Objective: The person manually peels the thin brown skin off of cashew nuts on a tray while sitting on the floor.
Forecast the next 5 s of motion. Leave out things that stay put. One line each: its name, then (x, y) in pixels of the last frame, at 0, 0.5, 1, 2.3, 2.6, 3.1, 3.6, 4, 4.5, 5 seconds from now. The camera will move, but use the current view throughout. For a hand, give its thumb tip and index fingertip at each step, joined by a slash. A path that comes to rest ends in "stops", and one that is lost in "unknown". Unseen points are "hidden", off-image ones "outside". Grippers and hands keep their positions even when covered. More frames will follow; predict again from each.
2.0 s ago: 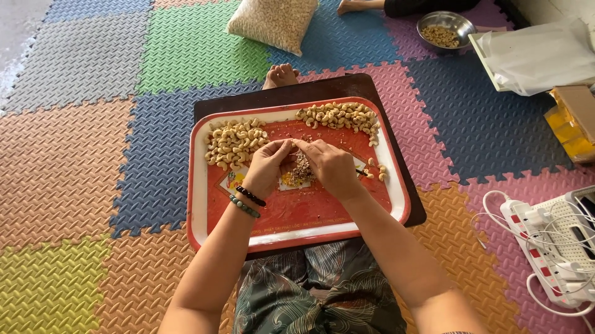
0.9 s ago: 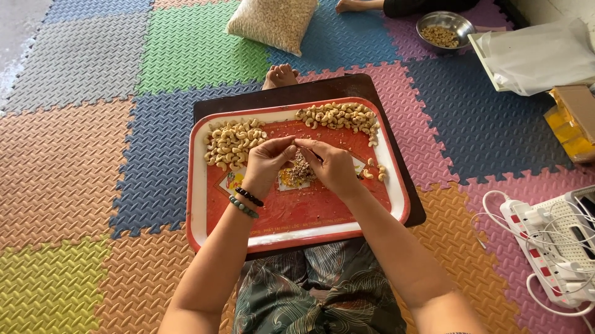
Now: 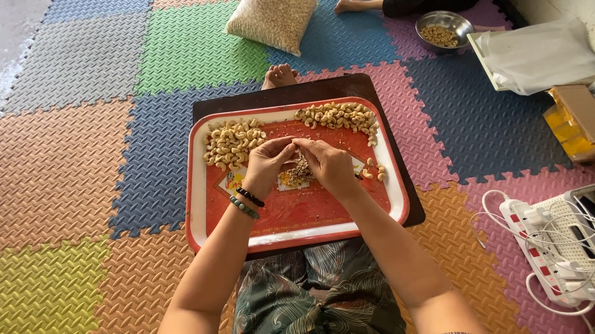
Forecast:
small black peeling knife: (323, 159) (319, 157) (320, 157) (319, 145) (326, 150) (321, 158) stops
cashew nut: (366, 173) (366, 173) (366, 173) (304, 145) (293, 141) (293, 141) (294, 144) (293, 142) stops
left hand: (292, 145)/(291, 138) (292, 146)/(291, 138) (291, 145)/(292, 139) (301, 150)/(302, 143) (290, 145)/(293, 139) (290, 146)/(291, 137) (290, 148)/(292, 140) (290, 147)/(291, 142) (288, 142)/(288, 137) (285, 141)/(284, 132)
right hand: (300, 148)/(294, 142) (300, 149)/(295, 142) (305, 145)/(297, 139) (302, 152)/(302, 122) (308, 144)/(302, 131) (304, 154)/(296, 145) (303, 156)/(297, 150) (303, 153)/(295, 148) (299, 149)/(292, 142) (299, 150)/(292, 140)

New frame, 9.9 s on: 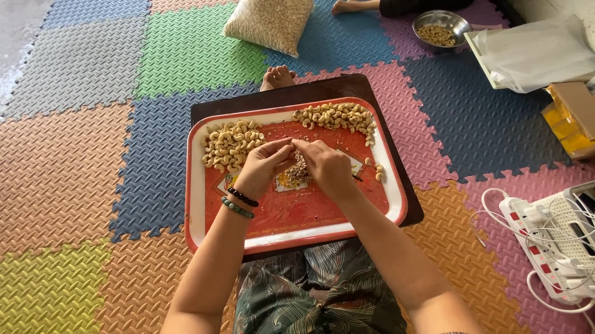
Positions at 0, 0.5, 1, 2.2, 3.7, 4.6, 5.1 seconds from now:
small black peeling knife: (322, 160) (316, 158) (318, 159) (325, 161) (319, 147) (323, 150) (327, 151)
cashew nut: (368, 161) (368, 161) (368, 161) (368, 161) (301, 146) (300, 147) (296, 142)
left hand: (287, 149)/(289, 140) (291, 154)/(286, 136) (292, 150)/(288, 136) (295, 152)/(286, 137) (297, 151)/(300, 143) (303, 155)/(292, 132) (294, 150)/(292, 135)
right hand: (302, 151)/(296, 142) (295, 152)/(292, 140) (299, 150)/(295, 142) (302, 153)/(294, 143) (297, 158)/(300, 122) (303, 151)/(305, 125) (311, 141)/(304, 129)

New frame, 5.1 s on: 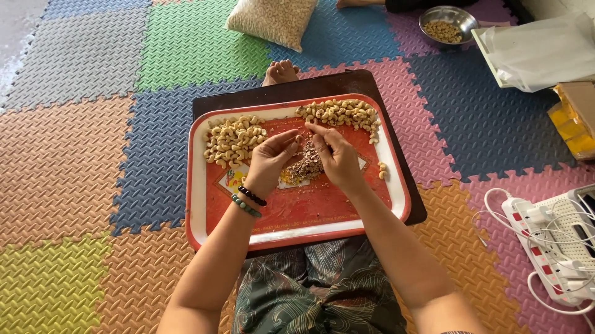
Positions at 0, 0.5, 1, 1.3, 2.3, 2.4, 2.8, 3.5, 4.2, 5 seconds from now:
right hand: (313, 137)/(307, 125) (305, 149)/(299, 139) (303, 150)/(297, 141) (304, 148)/(300, 132) (304, 148)/(299, 134) (303, 149)/(298, 132) (303, 149)/(298, 134) (305, 146)/(300, 135) (304, 147)/(303, 143) (308, 145)/(302, 136)

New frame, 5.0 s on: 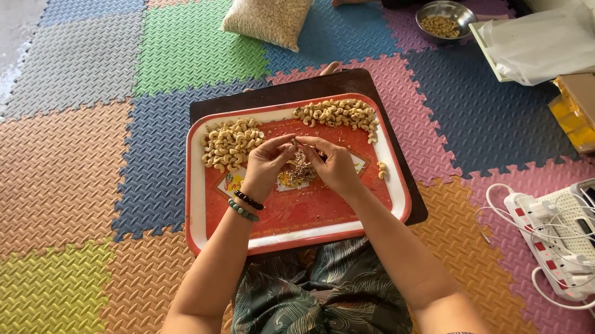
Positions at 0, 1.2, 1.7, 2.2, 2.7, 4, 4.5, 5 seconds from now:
cashew nut: (294, 140) (297, 145) (301, 146) (301, 146) (306, 147) (294, 142) stops
left hand: (292, 147)/(291, 135) (295, 150)/(295, 140) (299, 152)/(297, 141) (301, 152)/(299, 142) (302, 152)/(303, 144) (292, 147)/(291, 137) (294, 150)/(294, 142) (292, 149)/(290, 143)

